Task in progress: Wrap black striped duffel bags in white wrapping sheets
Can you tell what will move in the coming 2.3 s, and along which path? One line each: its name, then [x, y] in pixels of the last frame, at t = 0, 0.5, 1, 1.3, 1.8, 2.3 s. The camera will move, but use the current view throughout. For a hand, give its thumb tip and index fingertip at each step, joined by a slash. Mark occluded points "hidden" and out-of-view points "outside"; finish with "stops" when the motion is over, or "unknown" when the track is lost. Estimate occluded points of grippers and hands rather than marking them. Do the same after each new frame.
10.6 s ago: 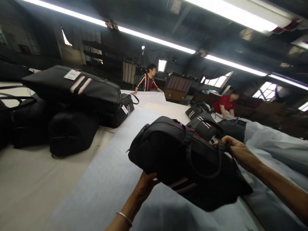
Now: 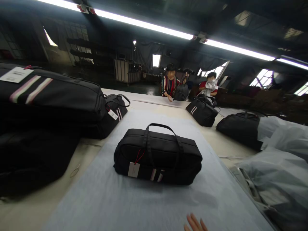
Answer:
white wrapping sheet: [154, 189] [154, 189] [158, 206] [155, 203] [150, 193] [141, 161]

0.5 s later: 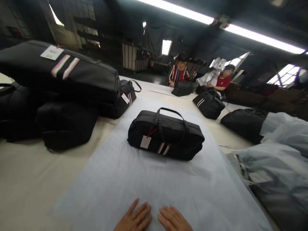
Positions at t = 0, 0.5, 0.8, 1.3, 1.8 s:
white wrapping sheet: [154, 170] [161, 172] [159, 169] [156, 162] [149, 137]
left hand: outside/[152, 219] outside [154, 223]/[151, 222] [108, 189]/[120, 183] [134, 105]/[133, 108]
right hand: [163, 230]/[156, 217] outside/[169, 220] outside/[173, 219] [187, 181]/[180, 184] [182, 120]/[181, 123]

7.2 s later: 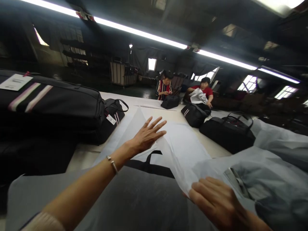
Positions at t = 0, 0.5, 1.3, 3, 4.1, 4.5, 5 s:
white wrapping sheet: [161, 180] [152, 207] [150, 204] outside [150, 215] [152, 214] [140, 224]
left hand: [154, 135]/[164, 134] [101, 188]/[111, 193] outside/[193, 217] [182, 226]/outside unknown
right hand: [194, 197]/[189, 202] outside [227, 223]/[226, 218] outside [200, 211]/[203, 216] [190, 189]/[194, 195] [191, 192]/[195, 197]

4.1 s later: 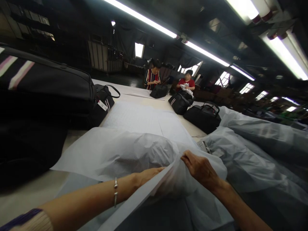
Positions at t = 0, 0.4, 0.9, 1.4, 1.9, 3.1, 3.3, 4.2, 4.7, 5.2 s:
white wrapping sheet: [149, 167] [149, 169] [144, 170] [143, 167] [143, 165] [165, 159] [168, 158] [165, 159] [169, 155] [169, 152]
right hand: [183, 158]/[184, 161] [176, 150]/[178, 154] [177, 152]/[179, 156] unknown

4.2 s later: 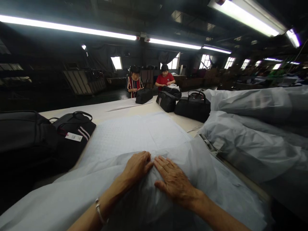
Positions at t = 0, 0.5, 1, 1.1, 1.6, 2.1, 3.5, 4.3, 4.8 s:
white wrapping sheet: [144, 189] [147, 183] [144, 181] [144, 180] [145, 172] [144, 173] hidden [154, 182] [142, 185]
left hand: [151, 163]/[150, 163] [150, 165]/[150, 167] [156, 168]/[151, 169] [156, 166]/[151, 168] [152, 162]/[150, 163] [149, 156]/[150, 156] unknown
right hand: [155, 184]/[153, 162] [164, 154]/[162, 142] [150, 142]/[151, 158] [150, 145]/[153, 161] [161, 164]/[156, 155] [157, 172]/[154, 169] [212, 145]/[214, 148] unknown

